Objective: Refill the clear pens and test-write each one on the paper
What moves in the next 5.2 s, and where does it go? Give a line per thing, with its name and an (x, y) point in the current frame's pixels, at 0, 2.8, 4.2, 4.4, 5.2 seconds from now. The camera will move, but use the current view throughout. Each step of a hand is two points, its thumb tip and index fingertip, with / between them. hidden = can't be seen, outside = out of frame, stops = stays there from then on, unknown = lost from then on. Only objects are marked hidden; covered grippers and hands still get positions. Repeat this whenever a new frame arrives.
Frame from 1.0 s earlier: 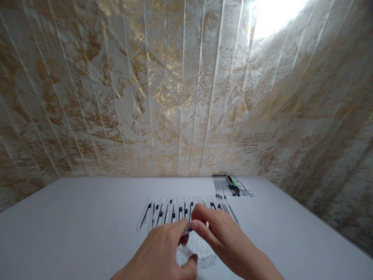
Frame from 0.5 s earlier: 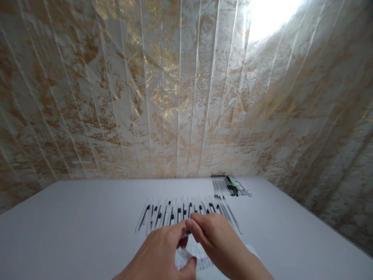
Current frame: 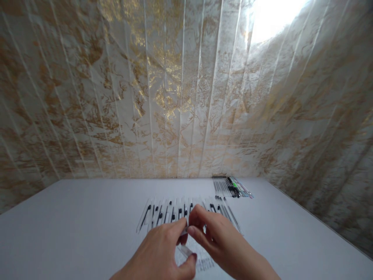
clear pen: (185, 232) (229, 242) (235, 228) (236, 236) (236, 197)
clear pen cap: (185, 251) hidden hidden hidden (214, 220)
right hand: (187, 226)/(190, 236) (218, 262)/(224, 272) (224, 245)/(221, 248) (216, 254)/(219, 258) (219, 210)/(218, 212)

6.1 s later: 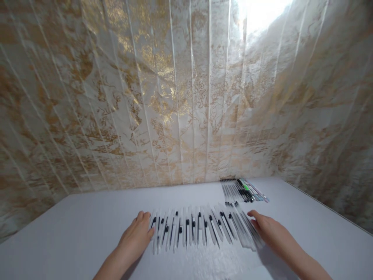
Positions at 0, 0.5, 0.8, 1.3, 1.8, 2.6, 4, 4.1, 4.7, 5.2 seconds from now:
clear pen: (148, 224) (146, 219) (142, 216) (144, 217) (189, 231) (197, 242) (182, 236) (183, 238) (190, 242) (193, 245)
black ink refill: hidden hidden hidden (150, 213) (193, 222) (200, 236) hidden hidden hidden hidden
black pen end plug: (154, 220) (154, 220) (154, 220) (147, 215) (196, 231) (203, 249) (203, 224) (203, 223) (203, 234) (202, 236)
left hand: (149, 227)/(150, 221) (138, 222)/(143, 223) (135, 217)/(142, 220) (146, 218)/(145, 219) (195, 233)/(196, 238) (199, 245)/(201, 247) (187, 237)/(190, 241) (189, 238)/(192, 244) (193, 243)/(198, 248) (193, 247)/(197, 254)
right hand: (256, 220)/(248, 217) (257, 218)/(250, 216) (259, 217)/(251, 213) (251, 217)/(241, 215) (196, 210)/(198, 215) (210, 208)/(207, 209) (192, 260)/(183, 261) (202, 237)/(195, 238) (205, 237)/(197, 237) (201, 234)/(206, 249)

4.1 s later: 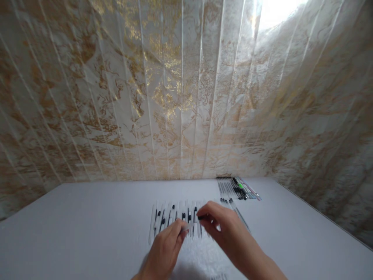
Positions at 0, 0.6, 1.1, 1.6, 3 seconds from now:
clear pen: (182, 231) (188, 234) (191, 237) stops
black pen end plug: (201, 218) (200, 228) (199, 230) stops
left hand: (186, 232)/(189, 237) (190, 237)/(194, 242) (190, 240)/(193, 247) (190, 238)/(192, 244) (190, 237)/(192, 245)
right hand: (200, 231)/(193, 232) (202, 231)/(195, 231) (198, 228)/(201, 243) (199, 224)/(203, 237) (200, 224)/(206, 238)

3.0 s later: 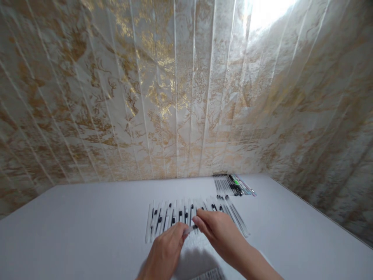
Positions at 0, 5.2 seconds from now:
clear pen: (188, 231) (247, 216)
right hand: (195, 219)/(201, 232) (245, 208)/(241, 210)

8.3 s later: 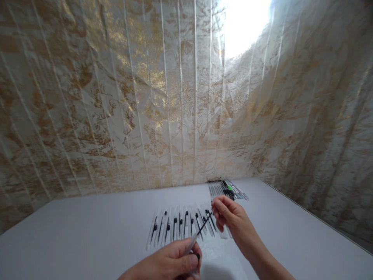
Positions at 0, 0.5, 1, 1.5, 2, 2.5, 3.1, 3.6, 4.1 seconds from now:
clear pen: (190, 247) (190, 247) (186, 241) (188, 247) (185, 258) (187, 260) (186, 259) (192, 236) (191, 239)
black pen end plug: hidden (197, 257) (192, 238) (198, 234) (190, 251) hidden hidden (202, 230) hidden
left hand: (203, 259)/(198, 264) (204, 259)/(199, 265) (197, 241)/(196, 247) (201, 250)/(198, 241) (199, 273)/(205, 245) (196, 276)/(204, 238) (191, 271)/(203, 229) (182, 247)/(189, 249) (180, 249)/(189, 249)
right hand: (215, 200)/(213, 210) (218, 199)/(217, 209) (196, 231)/(189, 226) (195, 234)/(196, 237) (192, 253)/(187, 256) (188, 252)/(193, 262) (189, 254)/(194, 264) (202, 219)/(213, 247) (199, 228)/(211, 241)

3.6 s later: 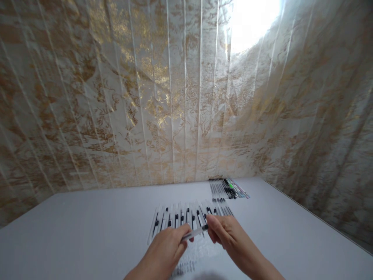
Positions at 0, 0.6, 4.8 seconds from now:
right hand: (205, 216)/(216, 244) (202, 225)/(214, 238) unknown

